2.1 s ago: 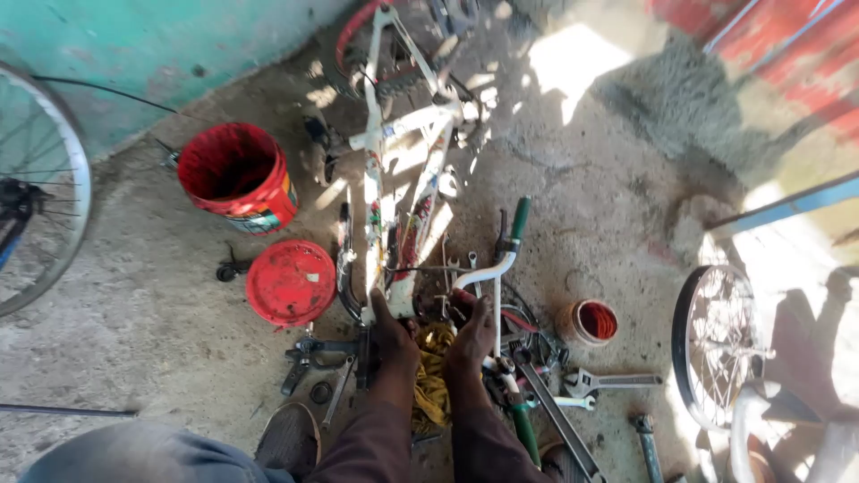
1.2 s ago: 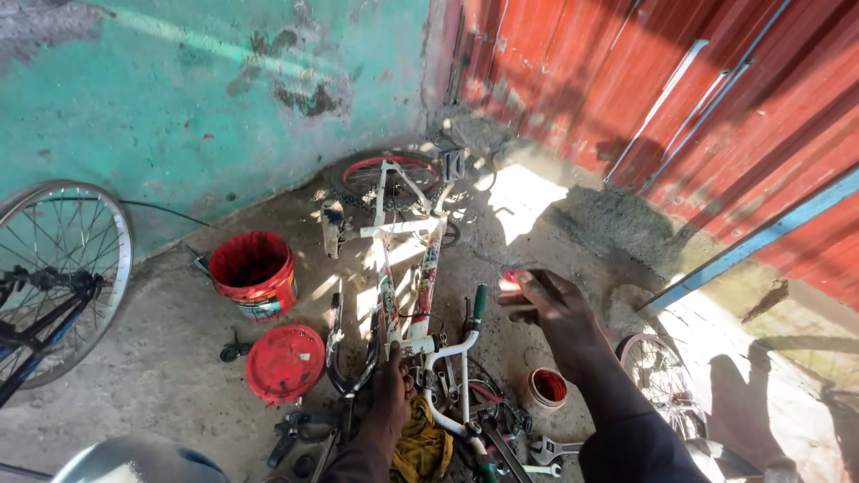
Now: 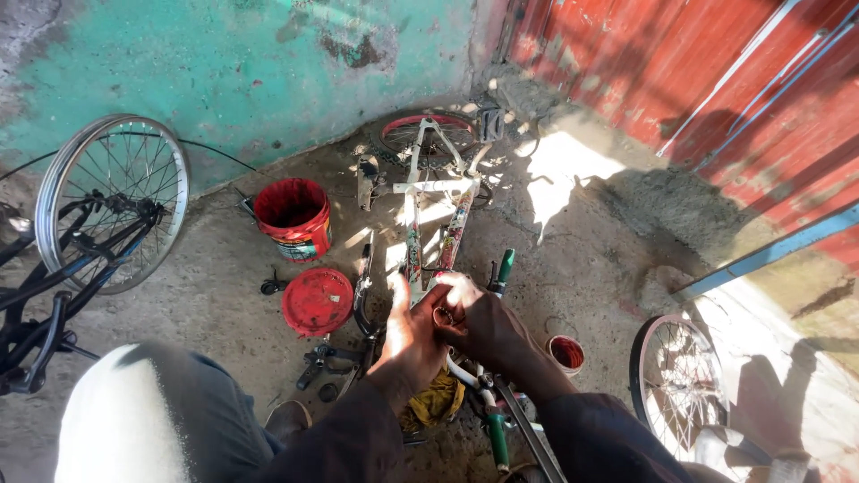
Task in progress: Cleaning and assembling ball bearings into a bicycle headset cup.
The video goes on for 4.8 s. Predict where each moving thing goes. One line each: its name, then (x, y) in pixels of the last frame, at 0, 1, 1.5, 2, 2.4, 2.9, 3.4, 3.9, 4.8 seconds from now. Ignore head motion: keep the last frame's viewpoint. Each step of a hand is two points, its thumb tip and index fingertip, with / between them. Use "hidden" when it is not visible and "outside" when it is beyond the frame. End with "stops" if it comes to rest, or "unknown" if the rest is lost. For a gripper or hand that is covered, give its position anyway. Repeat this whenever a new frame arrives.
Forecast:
ball bearing retainer ring: (442, 317) hidden hidden (430, 290) stops
left hand: (394, 272)/(451, 281) (438, 416)/(431, 412) (410, 274)/(420, 280) (387, 276)/(389, 304) (389, 275)/(398, 302) (389, 278)/(400, 297) stops
right hand: (433, 332)/(441, 289) (472, 288)/(475, 280) (469, 290)/(474, 279) (440, 296)/(455, 285) (428, 297)/(443, 291) (427, 298)/(440, 287) (427, 296)/(441, 285) (428, 298)/(444, 286) (443, 299)/(447, 283)

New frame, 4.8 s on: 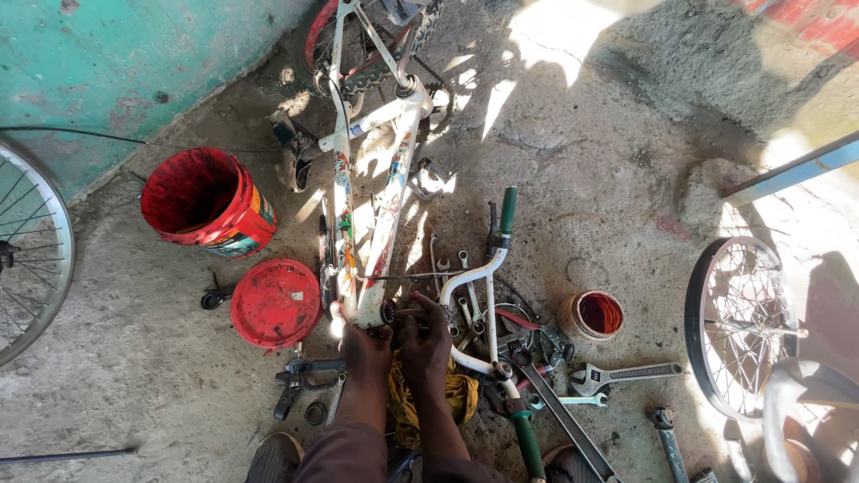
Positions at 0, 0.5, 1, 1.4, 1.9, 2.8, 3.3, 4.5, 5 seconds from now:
left hand: (332, 291)/(360, 307) (335, 307)/(368, 302) (333, 304)/(367, 302) (336, 306)/(367, 302) (338, 307)/(370, 303) (335, 307)/(372, 305) (337, 307)/(371, 306) (349, 313)/(357, 319) (334, 309)/(368, 305)
right hand: (412, 318)/(415, 293) (410, 336)/(398, 318) (408, 350)/(400, 325) (406, 333)/(395, 313) (400, 330)/(396, 304) (401, 332)/(389, 316) (408, 336)/(395, 310) (408, 329)/(398, 322) (407, 327)/(398, 313)

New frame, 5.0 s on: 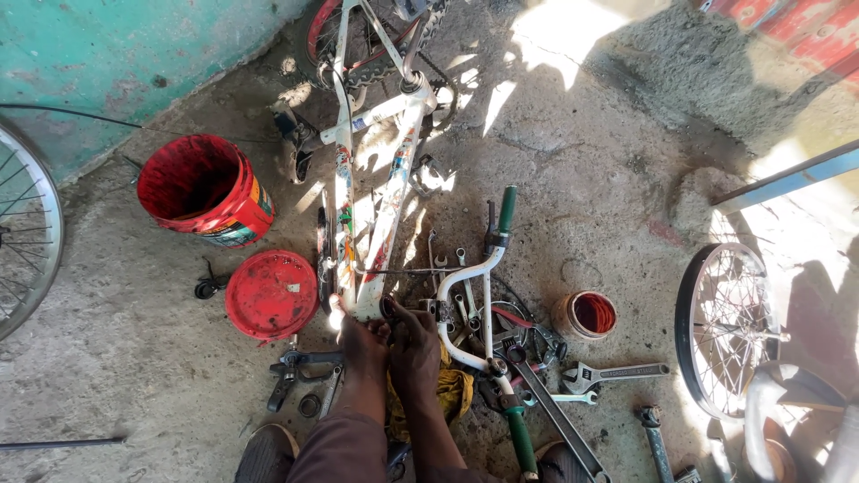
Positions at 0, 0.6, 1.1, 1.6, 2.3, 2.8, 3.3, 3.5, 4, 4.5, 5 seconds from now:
right hand: (404, 321)/(395, 307) (408, 326)/(400, 316) (410, 326)/(391, 313) (400, 328)/(386, 317) (394, 319)/(388, 295) (398, 320)/(397, 304) (383, 324)/(390, 300) (409, 314)/(392, 302) (413, 315)/(388, 312) (416, 308)/(384, 313) (423, 299)/(388, 310)

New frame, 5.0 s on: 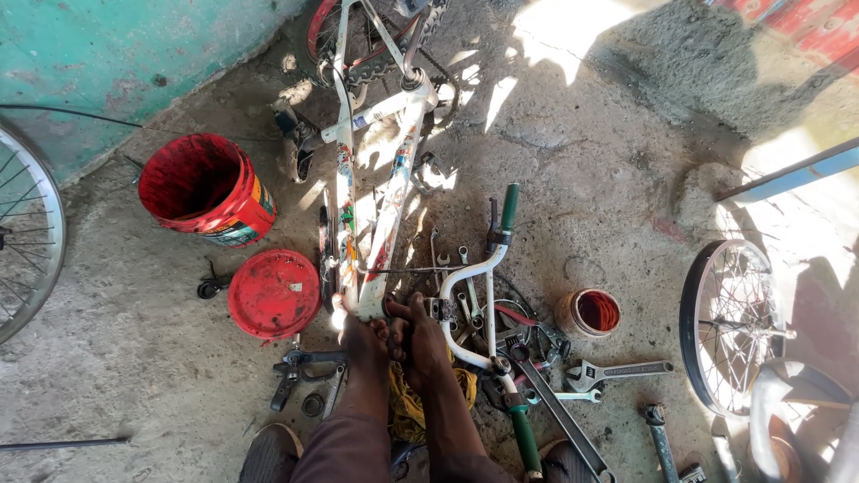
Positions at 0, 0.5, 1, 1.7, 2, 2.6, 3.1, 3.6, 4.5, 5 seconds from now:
right hand: (424, 295)/(389, 307) (427, 294)/(391, 306) (425, 290)/(385, 305) (446, 288)/(399, 304) (399, 310)/(398, 310) (411, 307)/(400, 309) (401, 308)/(380, 354) (405, 304)/(382, 297) (424, 321)/(400, 314) (413, 329)/(382, 333)

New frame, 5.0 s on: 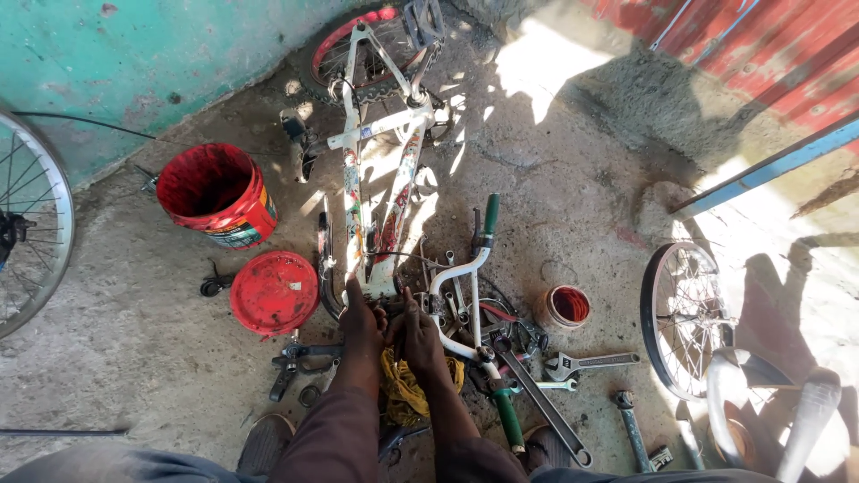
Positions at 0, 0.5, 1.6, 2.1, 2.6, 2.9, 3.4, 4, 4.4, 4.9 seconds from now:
white bicycle frame: (380, 127) (370, 134) (356, 142) stops
yellow rag: (405, 382) (407, 369) (407, 400) (415, 387) (416, 379) (405, 386) (412, 432) (417, 406) (416, 415) (397, 461)
left hand: (346, 276)/(370, 299) (355, 271)/(372, 302) (399, 375)/(419, 375) (414, 389)/(416, 390) (413, 393)/(416, 396) (427, 401)/(426, 401) (346, 426)/(342, 424) (393, 405)/(405, 410) (396, 393)/(392, 398) (315, 406)/(298, 400)
right hand: (416, 298)/(386, 306) (395, 391)/(417, 361) (387, 461)/outside (434, 412)/(440, 418) (415, 426)/(423, 437) (408, 408)/(420, 409) (416, 363)/(421, 354) (386, 415)/(411, 422) (396, 406)/(401, 420) (396, 404)/(397, 411)

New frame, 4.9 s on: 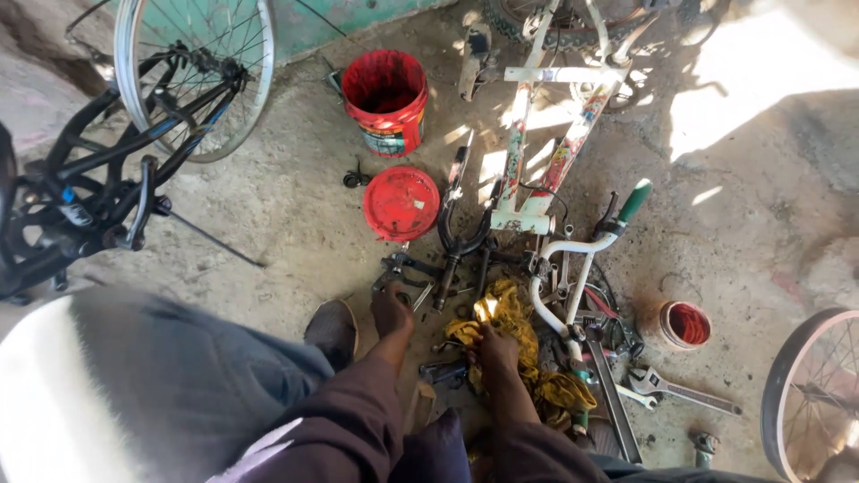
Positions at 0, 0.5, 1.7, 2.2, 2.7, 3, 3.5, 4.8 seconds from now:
yellow rag: (517, 342) (513, 310) stops
metal headset cup: (401, 298) (444, 258) (661, 94) (680, 98) (685, 102) (656, 101) (654, 126) hidden
left hand: (408, 302)/(397, 290) (428, 253)/(438, 259) (587, 152)/(621, 119) (603, 174)/(637, 119) (608, 188)/(640, 129) (584, 158)/(618, 104) (581, 160)/(620, 110) (482, 250)/(487, 222)
right hand: (486, 325)/(482, 331) (477, 284)/(484, 285) (618, 191)/(685, 108) (633, 194)/(706, 118) (642, 193)/(707, 132) (633, 204)/(683, 137) (651, 190)/(685, 150) (545, 289)/(551, 306)

